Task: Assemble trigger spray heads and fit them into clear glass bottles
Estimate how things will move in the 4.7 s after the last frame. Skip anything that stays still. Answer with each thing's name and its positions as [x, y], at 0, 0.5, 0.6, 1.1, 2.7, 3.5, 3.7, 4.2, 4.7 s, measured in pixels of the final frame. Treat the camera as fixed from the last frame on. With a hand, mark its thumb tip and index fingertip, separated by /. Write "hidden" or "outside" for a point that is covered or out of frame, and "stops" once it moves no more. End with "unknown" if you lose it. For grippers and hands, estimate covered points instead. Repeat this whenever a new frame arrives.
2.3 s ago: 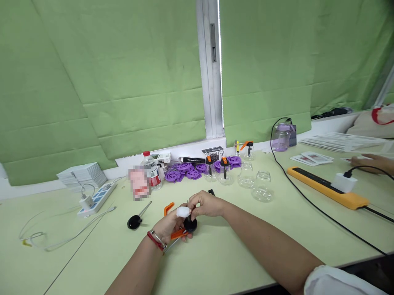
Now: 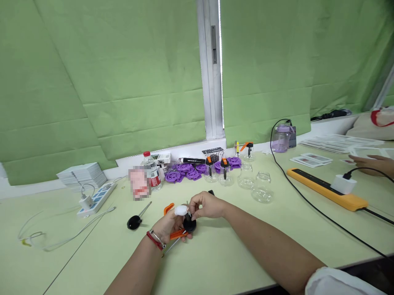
black spray head with orange trigger: [189, 224] [189, 224] [189, 224] [188, 223] [188, 224] [180, 197] [178, 195] [191, 196] [190, 191]
left hand: [188, 208]/[193, 214] [187, 207]/[193, 215] [187, 207]/[193, 215] [187, 207]/[194, 216] [186, 207]/[193, 217] [190, 216]/[180, 186] [191, 215]/[175, 185] [159, 200]/[159, 198] [168, 210]/[169, 207]
right hand: [191, 222]/[191, 214] [192, 222]/[190, 214] [192, 224]/[191, 214] [191, 223]/[191, 214] [189, 222]/[189, 215] [185, 197]/[186, 213] [184, 209]/[187, 212] [203, 202]/[203, 204] [201, 196]/[201, 198]

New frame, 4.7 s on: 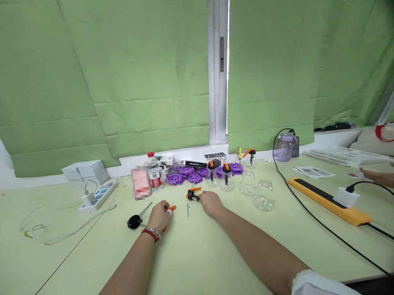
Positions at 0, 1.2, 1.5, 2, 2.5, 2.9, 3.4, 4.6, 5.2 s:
black spray head with metal tube: [135, 221] [141, 219] [147, 213] [162, 205] [178, 210] [180, 211] [184, 214] [183, 220] [164, 205]
orange trigger lever: [170, 211] [168, 216] [173, 216] [189, 208] [202, 200] [205, 200] [202, 206] [194, 217] [172, 198]
left hand: [168, 212]/[170, 209] [146, 218]/[145, 216] [150, 212]/[151, 211] [172, 206]/[167, 202] [186, 212]/[184, 208] [189, 214]/[188, 209] [193, 218]/[193, 205] [188, 205]/[193, 210] [165, 195]/[168, 196]
right hand: [202, 200]/[202, 202] [179, 229]/[167, 224] [170, 238]/[176, 234] [193, 216]/[191, 210] [207, 205]/[202, 199] [208, 206]/[206, 203] [207, 209]/[205, 208] [199, 215]/[202, 222] [197, 219]/[186, 215]

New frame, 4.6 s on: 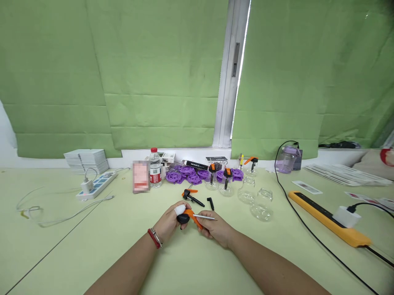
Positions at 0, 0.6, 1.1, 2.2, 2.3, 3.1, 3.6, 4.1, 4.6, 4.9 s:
black spray head with metal tube: [183, 218] [165, 201] [166, 201] [187, 216] [188, 216] [185, 219] [178, 212] [170, 206] [174, 206] [175, 206]
orange trigger lever: [193, 217] [174, 195] [173, 195] [191, 209] [191, 209] [185, 205] [182, 203] [173, 198] [178, 197] [180, 197]
black plastic nozzle tube: [211, 203] [211, 203] [211, 203] [211, 203] [211, 203] [211, 203] [212, 198] [212, 195] [186, 215] [187, 214]
left hand: [187, 205]/[191, 210] [164, 192]/[167, 193] [165, 193]/[169, 193] [188, 203]/[192, 210] [188, 204]/[191, 210] [188, 208]/[193, 209] [185, 206]/[186, 207] [176, 200]/[175, 200] [178, 199]/[177, 201] [179, 198]/[179, 202]
right hand: [197, 215]/[198, 223] [193, 219]/[183, 214] [182, 229]/[181, 230] [191, 197]/[191, 195] [191, 197]/[190, 196] [187, 224]/[180, 214] [203, 194]/[203, 192] [214, 198]/[212, 199] [190, 217]/[187, 219] [191, 216]/[187, 216]

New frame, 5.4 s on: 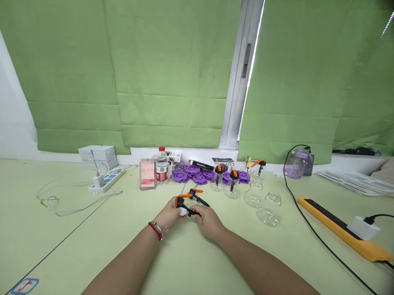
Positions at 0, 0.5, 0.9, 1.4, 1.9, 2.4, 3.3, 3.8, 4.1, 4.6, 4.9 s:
black spray head with metal tube: [180, 202] [180, 202] [181, 202] [185, 195] [185, 196] [188, 199] [183, 198] [184, 199] [184, 205] [188, 221] [188, 222]
orange trigger lever: [185, 196] [185, 196] [185, 198] [182, 191] [183, 194] hidden hidden hidden [175, 219] [177, 228] [177, 229]
left hand: [186, 212]/[185, 203] [187, 212]/[185, 202] [187, 209]/[182, 197] [194, 210]/[185, 186] [197, 224]/[186, 188] [199, 229]/[189, 189] [193, 219]/[186, 186] [193, 221]/[187, 189] [188, 212]/[188, 197] [191, 210]/[193, 213] [192, 211]/[193, 213]
right hand: [196, 216]/[189, 212] [196, 216]/[186, 210] [193, 218]/[184, 214] [189, 212]/[187, 207] [190, 210]/[188, 209] [191, 211]/[188, 210] [203, 195]/[201, 195] [199, 211]/[198, 217] [200, 214]/[199, 216] [194, 212]/[193, 211] [191, 217]/[190, 215]

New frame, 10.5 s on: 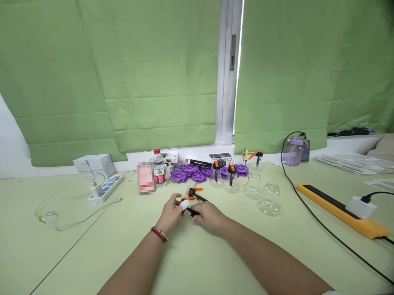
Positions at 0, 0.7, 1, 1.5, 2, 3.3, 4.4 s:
black spray head with orange trigger: [193, 193] [200, 200] stops
black spray head with metal tube: [184, 206] [175, 207] [184, 208] [187, 208] [193, 214] stops
orange trigger lever: [189, 198] [180, 198] [189, 200] [190, 200] [189, 199] [189, 199] hidden
black plastic nozzle tube: [195, 213] [190, 211] [200, 213] [203, 213] [204, 216] stops
left hand: [188, 200]/[184, 196] [175, 199]/[175, 201] [184, 202]/[184, 202] [185, 202]/[185, 202] [168, 207]/[164, 198] [169, 210]/[166, 200] [200, 209]/[200, 200]
right hand: [192, 220]/[194, 221] [215, 204]/[209, 204] [214, 207]/[209, 207] [213, 208]/[208, 207] [220, 205]/[222, 194] [233, 216]/[233, 201] [260, 209]/[270, 196]

